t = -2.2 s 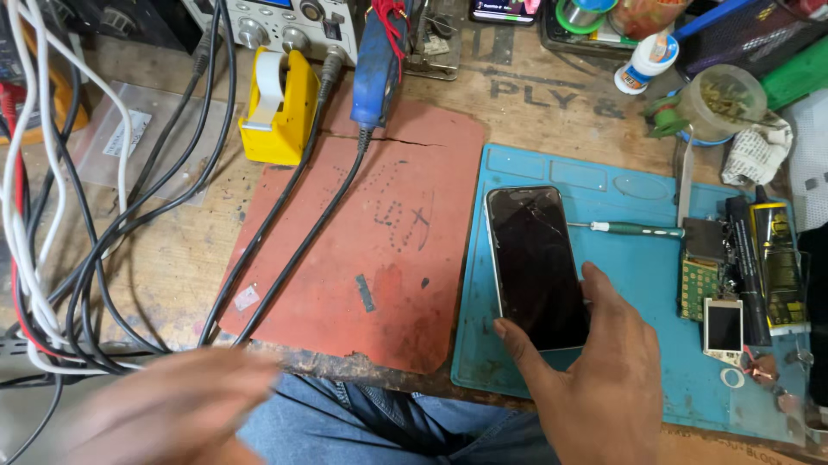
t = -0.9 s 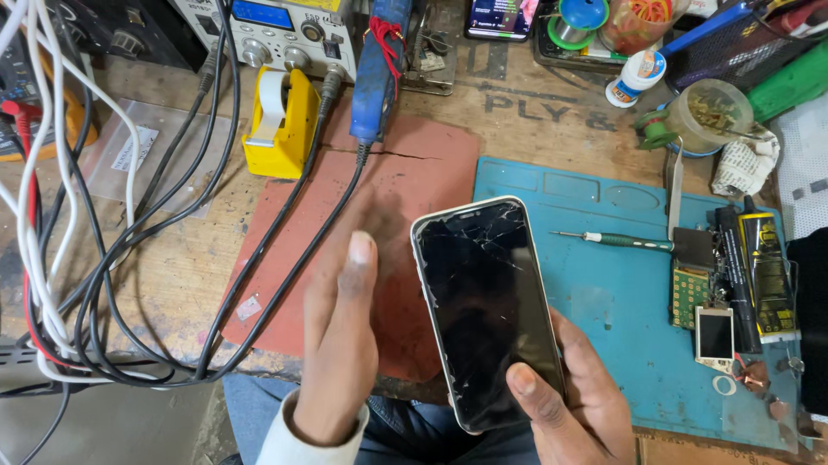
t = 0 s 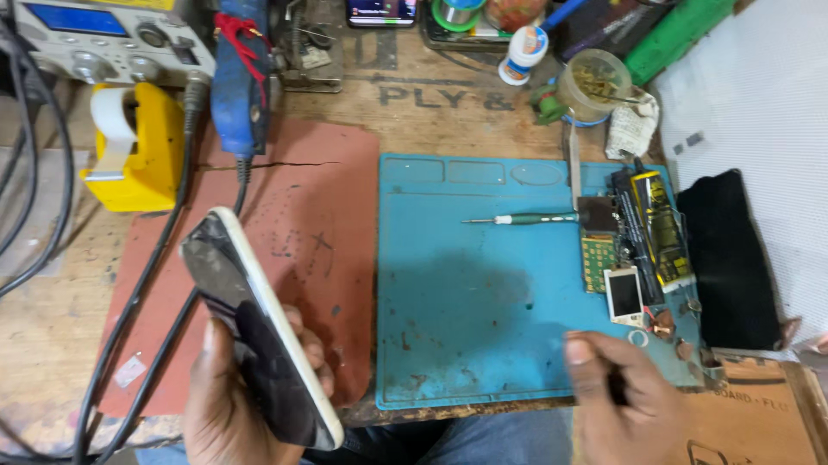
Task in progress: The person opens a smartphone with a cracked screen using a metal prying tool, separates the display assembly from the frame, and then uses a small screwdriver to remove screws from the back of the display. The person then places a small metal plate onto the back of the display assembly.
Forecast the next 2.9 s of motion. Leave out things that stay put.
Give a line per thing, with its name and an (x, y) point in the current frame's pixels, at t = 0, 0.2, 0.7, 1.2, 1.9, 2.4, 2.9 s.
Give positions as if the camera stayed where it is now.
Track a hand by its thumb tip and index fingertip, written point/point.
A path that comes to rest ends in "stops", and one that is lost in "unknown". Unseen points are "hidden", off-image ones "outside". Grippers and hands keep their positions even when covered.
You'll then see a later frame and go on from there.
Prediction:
white smartphone with cracked screen: (261, 329) (258, 322) (264, 318) (266, 321) (276, 319) stops
small white-framed LCD module: (624, 294) (624, 294) (624, 294) (614, 297) (601, 301) stops
left hand: (202, 332)/(273, 298) (188, 328)/(262, 298) (193, 328)/(259, 279) (196, 333)/(257, 278) (210, 332)/(263, 281) (209, 333)/(254, 280) (208, 334)/(251, 282)
right hand: (575, 340)/(578, 334) (521, 359)/(527, 349) (789, 345)/(824, 345) (595, 287)/(604, 268) (616, 280)/(623, 255) (650, 260)/(649, 248) (647, 255)/(636, 242)

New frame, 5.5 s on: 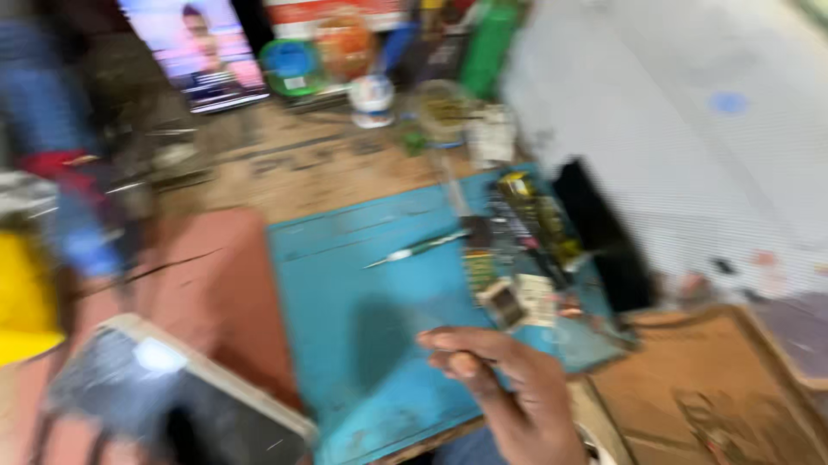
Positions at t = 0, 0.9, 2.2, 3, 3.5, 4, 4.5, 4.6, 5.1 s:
white smartphone with cracked screen: (181, 407) (221, 416) (196, 427) (190, 436) (199, 454) (200, 454) (191, 446) (185, 444) (228, 434)
thin metal prying blade: hidden (352, 386) (336, 392) (316, 426) (351, 438) (339, 444) (331, 423) (332, 413) (277, 357)
left hand: (148, 439)/(149, 377) (204, 427)/(192, 381) outside/(174, 362) outside/(188, 376) outside/(202, 389) outside/(204, 390) (68, 462)/(190, 365) (66, 460)/(190, 363) (113, 438)/(239, 349)
right hand: (456, 365)/(445, 342) (379, 421)/(372, 392) (366, 407)/(366, 375) (344, 439)/(345, 411) (381, 430)/(379, 410) (378, 444)/(370, 417) (365, 420)/(355, 394) (364, 411)/(357, 387) (307, 369)/(315, 336)

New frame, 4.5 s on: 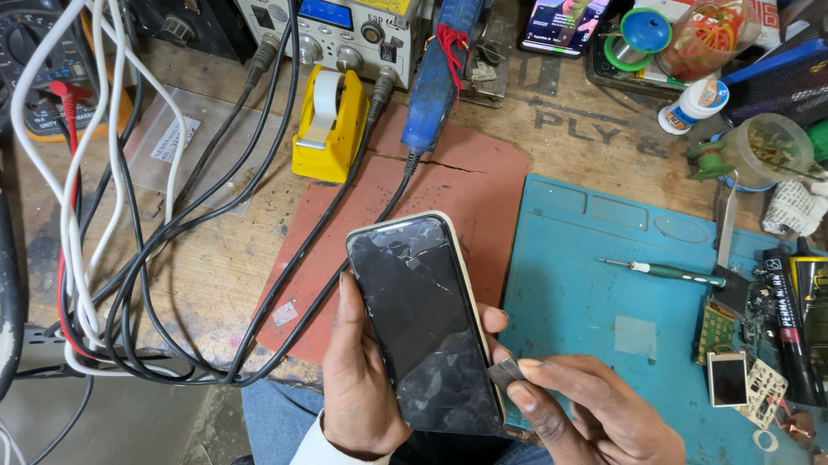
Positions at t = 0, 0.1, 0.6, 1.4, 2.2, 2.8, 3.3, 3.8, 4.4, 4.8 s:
white smartphone with cracked screen: (423, 324) (423, 320) (451, 333) (415, 328) (432, 334) (426, 332) (445, 345) (459, 341) (478, 352) (510, 359)
thin metal prying blade: (506, 375) (507, 366) (522, 297) (485, 288) (504, 274) (528, 269) (565, 277) stops
left hand: (336, 278)/(451, 260) (339, 277)/(455, 259) (368, 280)/(486, 269) (335, 281)/(426, 262) (347, 281)/(468, 262) (339, 292)/(465, 275) (363, 347)/(462, 308) (380, 361)/(445, 335) (397, 383)/(482, 327) (441, 407)/(527, 313)
right hand: (526, 390)/(530, 364) (528, 382)/(531, 358) (536, 321)/(551, 297) (495, 307)/(491, 274) (514, 293)/(506, 260) (535, 295)/(542, 259) (442, 412)/(529, 289) (425, 406)/(534, 278) (445, 418)/(561, 292) (479, 411)/(590, 321)

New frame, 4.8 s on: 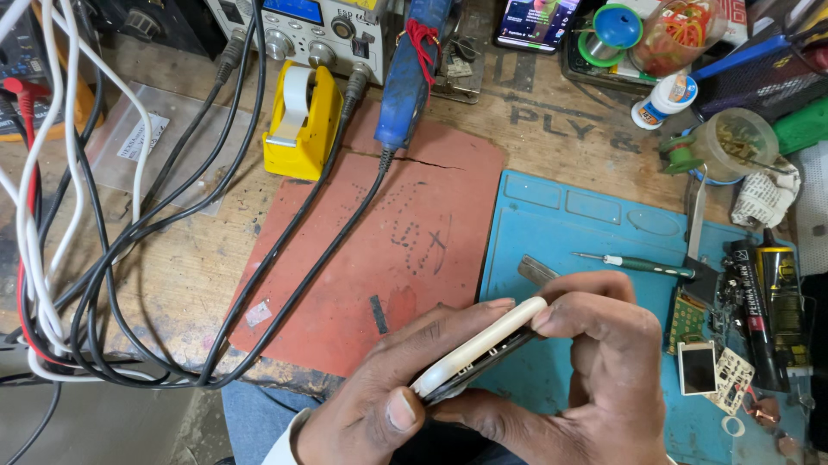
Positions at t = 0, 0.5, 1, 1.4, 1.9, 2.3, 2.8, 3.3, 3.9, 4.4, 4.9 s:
white smartphone with cracked screen: (479, 354) (497, 342) (465, 339) (460, 291) (437, 287) (421, 287) (399, 286) (447, 280) (441, 285) stops
left hand: (401, 404)/(498, 308) (458, 392)/(511, 293) (368, 300)/(461, 260) (475, 325)/(363, 260) (503, 340)/(359, 260) (467, 349)/(386, 243) (438, 360)/(376, 248) (437, 380)/(411, 240) (435, 347)/(396, 170) (443, 336)/(406, 181) (437, 316)/(396, 169)
right hand: (451, 406)/(557, 315) (457, 407)/(545, 319) (575, 316)/(598, 288) (563, 315)/(589, 307) (540, 342)/(551, 334) (504, 365)/(515, 365) (486, 385)/(518, 309) (473, 411)/(483, 291) (464, 390)/(474, 297) (468, 390)/(478, 297) (464, 392)/(469, 295)

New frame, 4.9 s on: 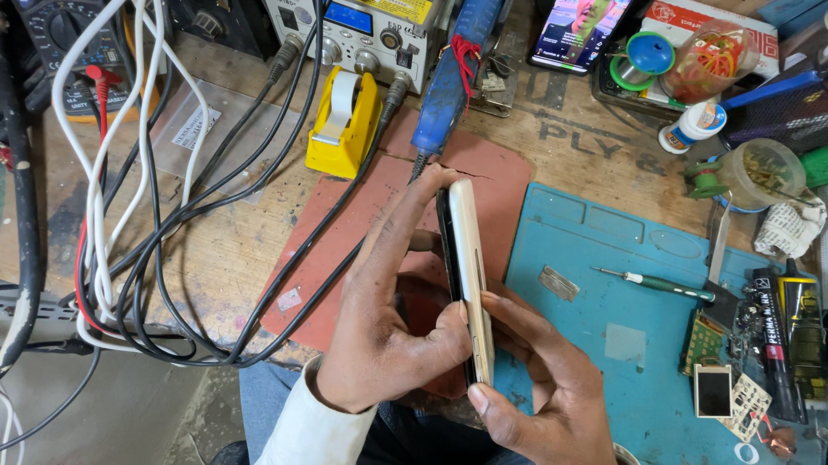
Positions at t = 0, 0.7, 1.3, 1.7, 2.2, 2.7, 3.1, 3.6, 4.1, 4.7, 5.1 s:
white smartphone with cracked screen: (466, 284) (468, 288) (472, 286) (489, 285) (500, 282) (502, 280) (499, 337) (470, 355) (412, 323) (441, 324) (441, 331)
left hand: (463, 313)/(435, 172) (451, 313)/(455, 174) (477, 315)/(435, 195) (478, 310)/(440, 201) (474, 310)/(437, 200) (469, 310)/(432, 202) (375, 306)/(425, 234) (425, 365)/(481, 314) (390, 367)/(442, 289) (422, 393)/(447, 285) (454, 400)/(432, 278)
right hand: (480, 392)/(489, 299) (478, 395)/(491, 304) (486, 387)/(502, 293) (518, 375)/(513, 285) (542, 355)/(530, 284) (558, 345)/(538, 283) (590, 379)/(537, 311) (563, 371)/(573, 266) (432, 426)/(506, 324) (442, 423)/(499, 300) (471, 408)/(500, 313)

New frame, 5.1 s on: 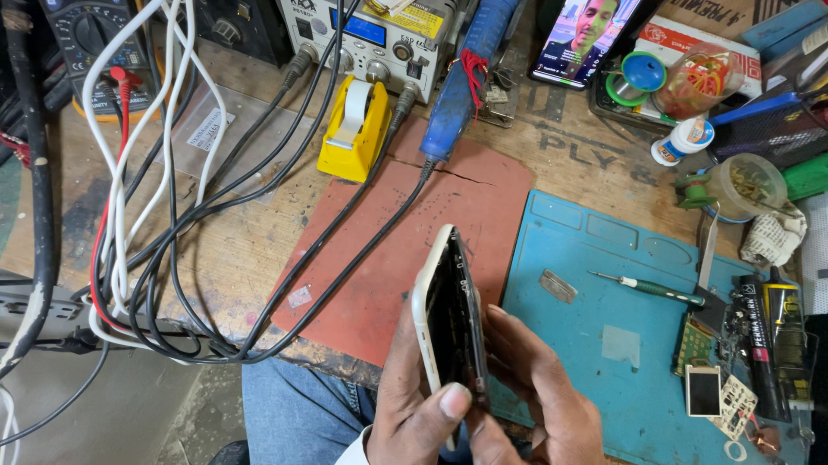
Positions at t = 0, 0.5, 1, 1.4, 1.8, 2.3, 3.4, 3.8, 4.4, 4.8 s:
white smartphone with cracked screen: (448, 329) (471, 336) (478, 343) (475, 340) (481, 335) (484, 335) (484, 335) (445, 330) (420, 351) (406, 351)
left hand: (462, 393)/(438, 279) (505, 424)/(420, 264) (521, 430)/(459, 286) (518, 426)/(463, 287) (520, 424)/(463, 275) (519, 424)/(464, 275) (518, 420)/(466, 272) (468, 377)/(455, 292) (359, 303)/(416, 293) (356, 298)/(408, 287)
right hand: (476, 403)/(503, 313) (493, 375)/(505, 327) (497, 377)/(502, 325) (497, 366)/(505, 323) (500, 366)/(511, 327) (498, 363)/(516, 331) (494, 364)/(515, 329) (469, 377)/(493, 318) (515, 374)/(498, 349) (544, 293)/(558, 276)

